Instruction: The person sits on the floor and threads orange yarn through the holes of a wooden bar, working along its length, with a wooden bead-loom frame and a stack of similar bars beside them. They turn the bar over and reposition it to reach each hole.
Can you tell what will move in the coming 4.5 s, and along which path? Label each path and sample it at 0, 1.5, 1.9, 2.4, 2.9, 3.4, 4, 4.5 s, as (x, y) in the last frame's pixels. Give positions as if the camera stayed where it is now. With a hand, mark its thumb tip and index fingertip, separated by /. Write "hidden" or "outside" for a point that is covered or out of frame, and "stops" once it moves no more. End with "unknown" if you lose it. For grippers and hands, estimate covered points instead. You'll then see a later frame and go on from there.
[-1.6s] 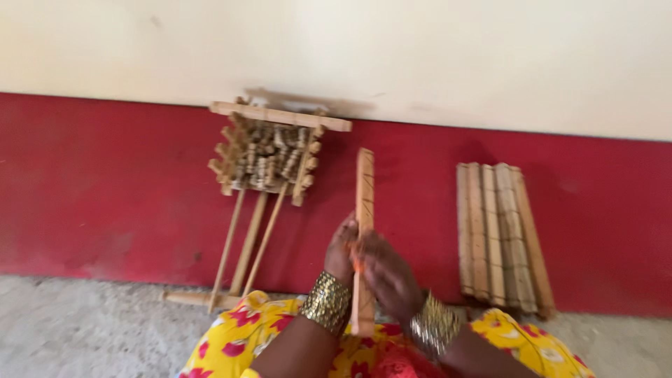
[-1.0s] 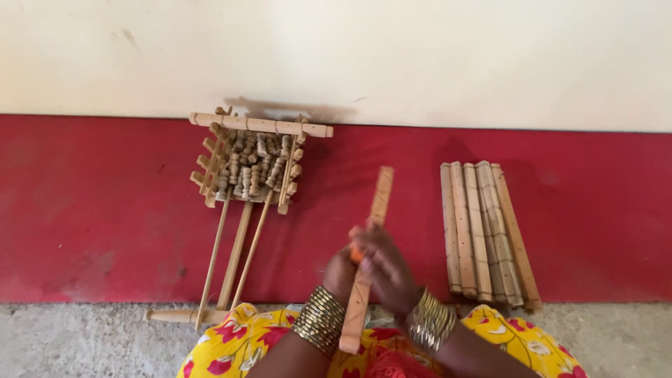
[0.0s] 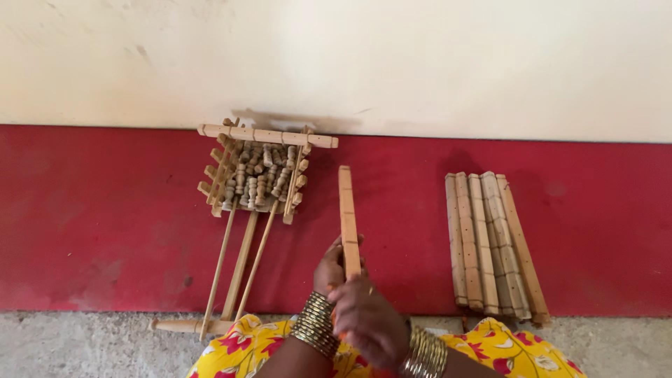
carved wooden bar: (351, 247) (367, 253) (391, 273) (383, 249) (362, 257) (343, 248) (355, 245) (363, 252)
small orange cloth wad: (336, 315) (346, 284) (387, 249) (423, 228) (375, 242) (371, 241) (392, 244) (352, 235)
left hand: (336, 244)/(358, 237) (357, 246)/(371, 257) (380, 272)/(393, 279) (300, 244)/(368, 224) (361, 260)/(368, 238) (294, 225)/(320, 223) (305, 223)/(317, 213) (318, 229)/(326, 221)
right hand: (352, 332)/(350, 337) (361, 288)/(349, 281) (404, 235)/(393, 242) (439, 215)/(424, 226) (384, 242)/(370, 241) (369, 234)/(367, 230) (393, 231)/(384, 242) (348, 255)/(352, 231)

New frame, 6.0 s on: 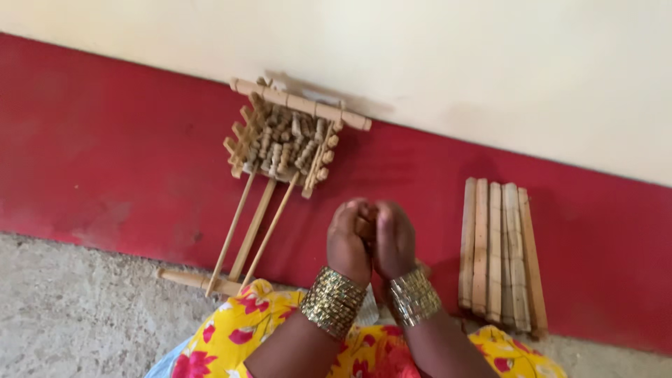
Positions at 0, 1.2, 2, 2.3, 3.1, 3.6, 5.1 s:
carved wooden bar: (376, 229) (319, 212) (365, 222) (346, 213) (399, 274) (362, 227) (393, 255)
small orange cloth wad: hidden (385, 236) (373, 240) (340, 274) (398, 214) (331, 260) (382, 229)
left hand: (345, 207)/(362, 209) (311, 217)/(333, 212) (344, 210)/(358, 218) (315, 200)/(341, 211) (374, 246)/(388, 268) (333, 208)/(351, 225) (382, 239)/(398, 251)
right hand: (388, 212)/(371, 220) (391, 229)/(383, 240) (375, 242)/(369, 235) (356, 281)/(337, 272) (403, 213)/(397, 205) (342, 272)/(329, 261) (391, 235)/(387, 219)

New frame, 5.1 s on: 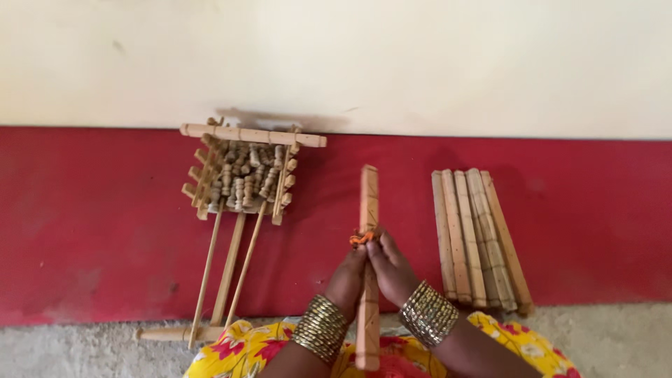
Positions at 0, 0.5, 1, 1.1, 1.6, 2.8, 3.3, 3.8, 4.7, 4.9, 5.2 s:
carved wooden bar: (369, 265) (406, 233) (467, 228) (464, 228) (473, 233) stops
carved wooden bar: (253, 135) (253, 135) (253, 135) (253, 135) (253, 135) (247, 124) (281, 129) (376, 215) (370, 260) (365, 249) (382, 250)
small orange cloth wad: (362, 238) (387, 238) (436, 232) (434, 237) (424, 232) (325, 126) (375, 193) (441, 257) (374, 239) (393, 239) (371, 240)
left hand: (363, 248)/(382, 257) (368, 246)/(386, 241) (443, 260)/(457, 266) (443, 262)/(465, 269) (412, 265)/(418, 270) (313, 196)/(324, 188) (326, 182)/(328, 182) (390, 223)/(398, 218) (332, 241)/(374, 253) (301, 243)/(332, 226) (343, 255)/(349, 235)
right hand: (372, 242)/(365, 227) (387, 255)/(384, 230) (438, 246)/(446, 225) (439, 248)/(445, 229) (423, 237)/(429, 237) (329, 129)/(321, 111) (360, 202)/(360, 199) (420, 267)/(420, 250) (384, 247)/(381, 232) (404, 237)/(397, 228) (394, 269)/(376, 248)

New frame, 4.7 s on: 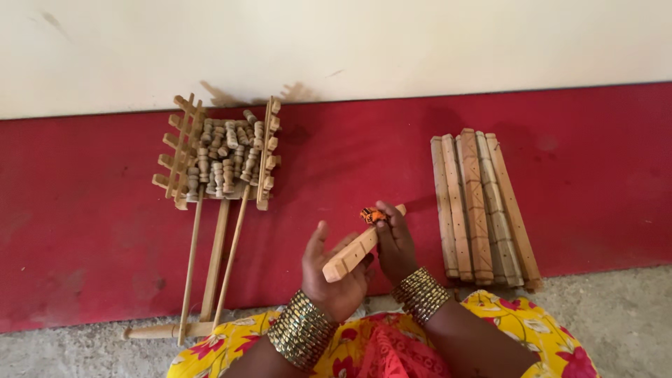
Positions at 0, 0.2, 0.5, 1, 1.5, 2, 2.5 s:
carved wooden bar: (364, 243) (355, 234) (371, 239) (362, 244) (350, 231) (340, 224) (337, 222)
small orange cloth wad: (372, 215) (392, 214) (362, 224) (379, 216) (353, 219) (345, 215) (384, 231)
left hand: (323, 223)/(370, 232) (286, 232)/(320, 210) (333, 241)/(340, 217) (320, 234)/(341, 216) (291, 218)/(304, 208) (269, 204)/(286, 209) (269, 204)/(281, 210)
right hand: (382, 223)/(379, 206) (402, 211)/(395, 202) (387, 255)/(369, 230) (391, 202)/(373, 206) (348, 223)/(346, 213) (347, 217)/(347, 206) (387, 197)/(382, 218)

